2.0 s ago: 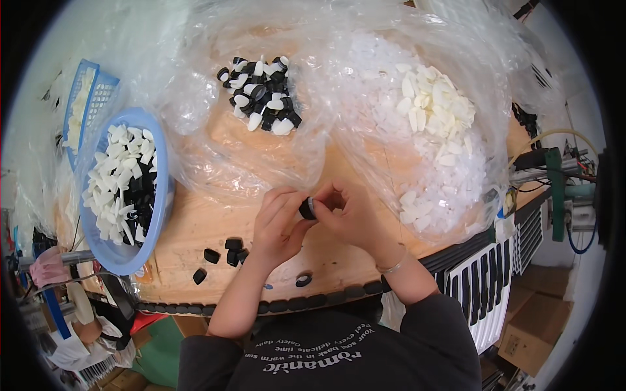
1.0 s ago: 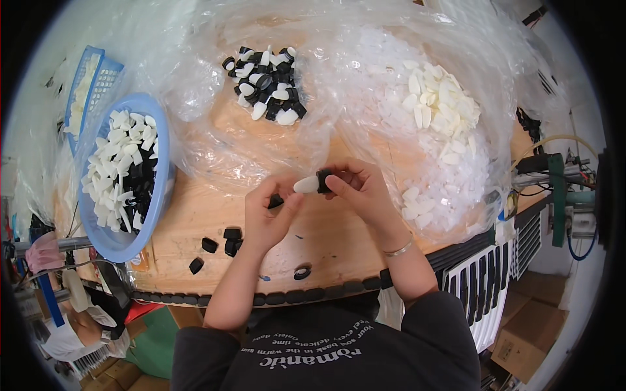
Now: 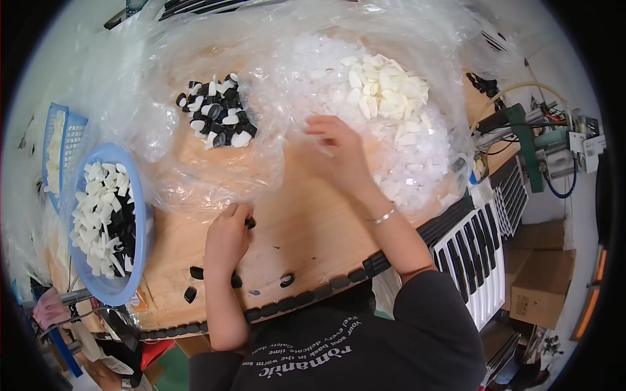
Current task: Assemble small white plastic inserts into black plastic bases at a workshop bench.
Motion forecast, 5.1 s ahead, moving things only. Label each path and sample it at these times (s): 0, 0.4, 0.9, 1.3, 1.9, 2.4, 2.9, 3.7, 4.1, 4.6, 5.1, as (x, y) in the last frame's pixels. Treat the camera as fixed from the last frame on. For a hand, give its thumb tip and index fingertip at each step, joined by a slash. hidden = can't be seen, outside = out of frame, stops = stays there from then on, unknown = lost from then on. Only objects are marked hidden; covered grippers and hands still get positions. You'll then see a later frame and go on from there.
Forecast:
black plastic base: (256, 169) (231, 156) stops
white plastic insert: (242, 171) (220, 153) stops
black plastic base: (250, 223) (266, 216) (268, 214) (261, 212) (259, 203) (261, 201) (266, 201) (268, 203) (274, 217) (266, 218) (265, 215)
white plastic insert: hidden hidden (275, 190) (264, 211) (272, 201) (272, 201) (281, 197) (277, 202) (259, 221) (270, 219) (264, 215)
left hand: (246, 228)/(246, 216) (265, 221)/(263, 208) (268, 222)/(266, 210) (267, 222)/(261, 210) (265, 208)/(260, 193) (264, 208)/(260, 192) (257, 208)/(256, 202) (261, 211)/(261, 203) (259, 224)/(258, 218) (262, 220)/(259, 207) (262, 215)/(261, 209)
right hand: (308, 140)/(311, 123) (361, 107)/(369, 99) (279, 186)/(279, 179) (272, 215)/(268, 209) (269, 211)/(262, 200) (270, 208)/(266, 197) (271, 208)/(268, 198) (277, 213)/(287, 189) (277, 229)/(291, 205) (272, 229)/(275, 215) (273, 227)/(273, 213)

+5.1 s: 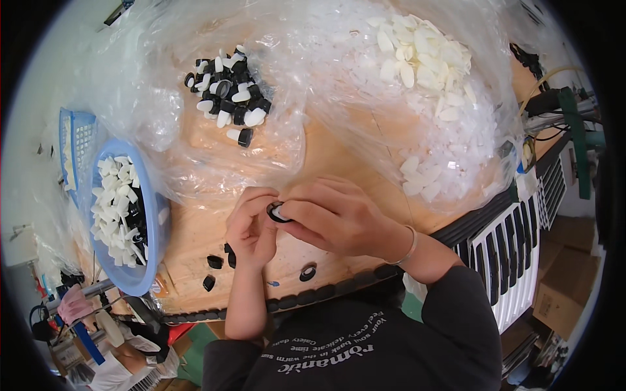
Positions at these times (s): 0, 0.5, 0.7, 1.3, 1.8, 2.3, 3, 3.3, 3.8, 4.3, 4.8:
black plastic base: (279, 211) (282, 211) (286, 204) (273, 206) (284, 201) (283, 198) (277, 196) (275, 199) (274, 209) (282, 200) (278, 210)
white plastic insert: (278, 211) (282, 211) (286, 204) (273, 206) (284, 201) (283, 198) (278, 195) (277, 197) (274, 209) (267, 197) (265, 207)
small translucent plastic piece: hidden hidden hidden hidden hidden hidden (291, 183) (272, 201) (276, 208) hidden hidden
left hand: (278, 209)/(276, 202) (282, 209)/(269, 192) (285, 207)/(264, 191) (282, 210)/(261, 190) (287, 214)/(276, 190) (290, 206)/(271, 185) (282, 201)/(261, 188) (282, 202)/(260, 189) (283, 208)/(258, 194) (280, 210)/(264, 186) (260, 208)/(273, 204)
right hand: (288, 226)/(285, 213) (287, 224)/(287, 204) (285, 218)/(286, 194) (340, 147)/(342, 133) (409, 119)/(415, 118) (413, 128)/(417, 127) (291, 186)/(295, 191) (282, 202)/(282, 202) (286, 212)/(274, 190) (285, 209)/(276, 196) (283, 216)/(270, 201)

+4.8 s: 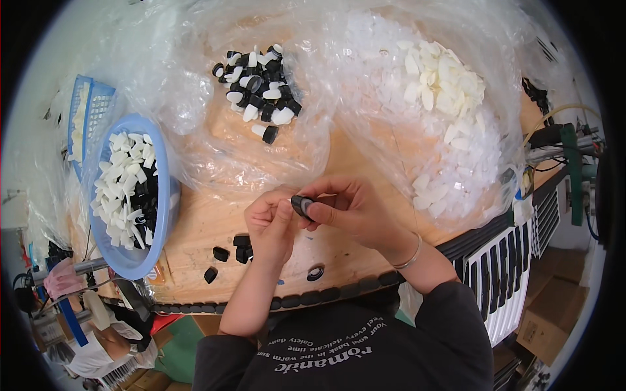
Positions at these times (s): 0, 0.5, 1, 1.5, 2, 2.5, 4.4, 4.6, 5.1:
black plastic base: (302, 206) (303, 206) (307, 202) (310, 191) (282, 200) (292, 189) (321, 177) (304, 168) hidden
white plastic insert: (291, 201) (291, 198) (294, 197) (288, 199) (282, 200) (292, 189) (301, 183) (289, 175) hidden
left hand: (285, 203)/(297, 200) (282, 198)/(292, 195) (285, 197)/(295, 195) (313, 206)/(303, 181) (292, 204)/(273, 181) (296, 198)/(279, 177) (283, 182)/(291, 187) (275, 176)/(276, 176) (257, 239)/(241, 234)
right hand: (309, 211)/(297, 196) (309, 210)/(300, 197) (310, 205)/(302, 194) (306, 194)/(304, 184) (382, 106)/(387, 107) (367, 131)/(369, 128) (317, 181)/(312, 168) (301, 170)/(297, 162) (442, 70)/(445, 57)

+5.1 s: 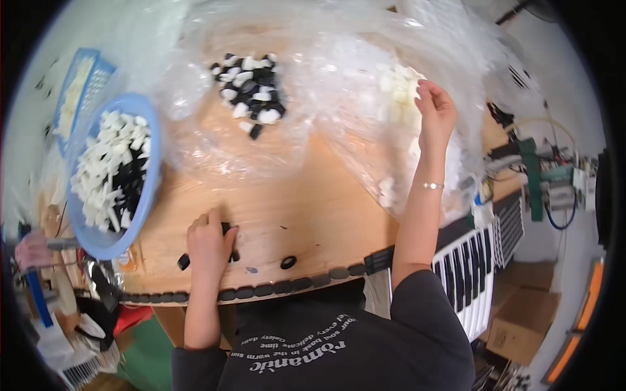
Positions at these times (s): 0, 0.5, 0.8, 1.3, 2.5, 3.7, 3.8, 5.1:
black plastic base: (225, 228) (270, 189) (282, 181) (278, 188) (283, 176) (283, 175) (282, 176) (283, 184)
white plastic insert: hidden hidden (324, 138) (280, 178) (296, 177) (295, 174) (294, 174) (284, 185)
left hand: (234, 227)/(220, 221) (279, 188)/(276, 169) (293, 188)/(282, 161) (281, 192)/(278, 170) (270, 182)/(272, 176) (268, 180)/(269, 173) (268, 180)/(269, 174) (274, 184)/(276, 176)
right hand: (413, 89)/(417, 78) (383, 116)/(393, 114) (328, 146)/(325, 139) (287, 187)/(280, 183) (288, 184)/(280, 178) (282, 186)/(295, 156) (282, 187)/(295, 156) (288, 192)/(288, 184)

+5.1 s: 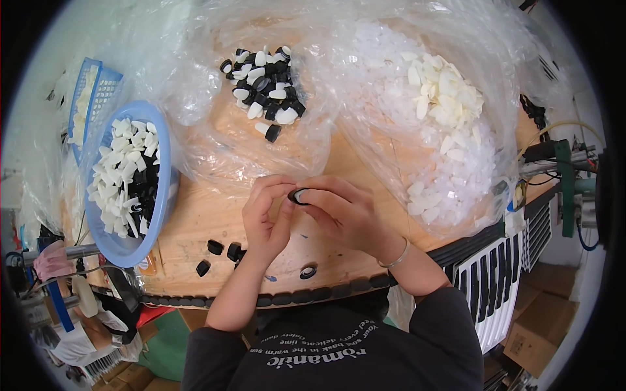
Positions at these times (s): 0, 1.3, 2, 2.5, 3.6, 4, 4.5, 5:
black plastic base: (298, 196) (300, 203) (300, 192) (265, 189) (305, 200) (297, 197) (300, 204) (293, 197)
white plastic insert: (300, 196) (301, 203) (299, 191) (265, 189) (280, 199) (285, 202) (289, 200) (293, 197)
left hand: (290, 195)/(291, 186) (295, 205)/(298, 196) (299, 205)/(288, 181) (275, 200)/(255, 176) (300, 205)/(299, 188) (301, 207)/(290, 182) (304, 209)/(296, 189) (295, 204)/(287, 181)
right hand: (305, 204)/(304, 198) (309, 215)/(307, 205) (303, 207)/(309, 195) (415, 144)/(417, 142) (317, 204)/(316, 199) (312, 206)/(312, 200) (302, 208)/(293, 193) (304, 188)/(297, 179)

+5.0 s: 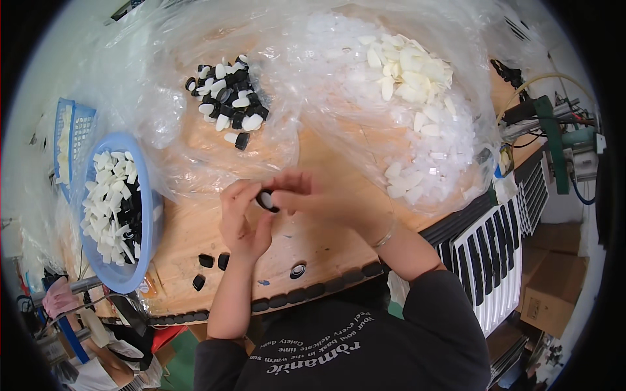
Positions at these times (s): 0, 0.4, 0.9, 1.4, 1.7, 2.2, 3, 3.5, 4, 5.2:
black plastic base: (267, 200) (247, 200) (264, 194) (277, 200) (283, 204) (285, 178) hidden hidden hidden hidden
white plastic insert: (267, 200) (247, 200) (264, 194) (265, 191) (266, 189) (268, 186) hidden hidden hidden hidden
black plastic base: (297, 271) (297, 271) (297, 271) (297, 271) (297, 271) (297, 271) (302, 267) (298, 217) (298, 216) (271, 200)
white plastic insert: hidden hidden hidden hidden hidden hidden hidden hidden (387, 93) (280, 191)
left hand: (272, 207)/(258, 186) (261, 210)/(235, 182) (270, 204)/(252, 182) (277, 206)/(268, 188) (285, 212)/(276, 190) (264, 196)/(260, 187) (298, 269)/(303, 256) (295, 215)/(295, 205) (301, 222)/(302, 206) (281, 205)/(275, 190)
right hand: (275, 190)/(268, 182) (339, 100)/(340, 98) (311, 139)/(310, 138) (285, 197)/(283, 190) (284, 204)/(282, 192) (286, 186)/(282, 168) (356, 84)/(359, 73) (362, 102)/(364, 97) (392, 100)/(393, 87) (285, 191)/(278, 182)

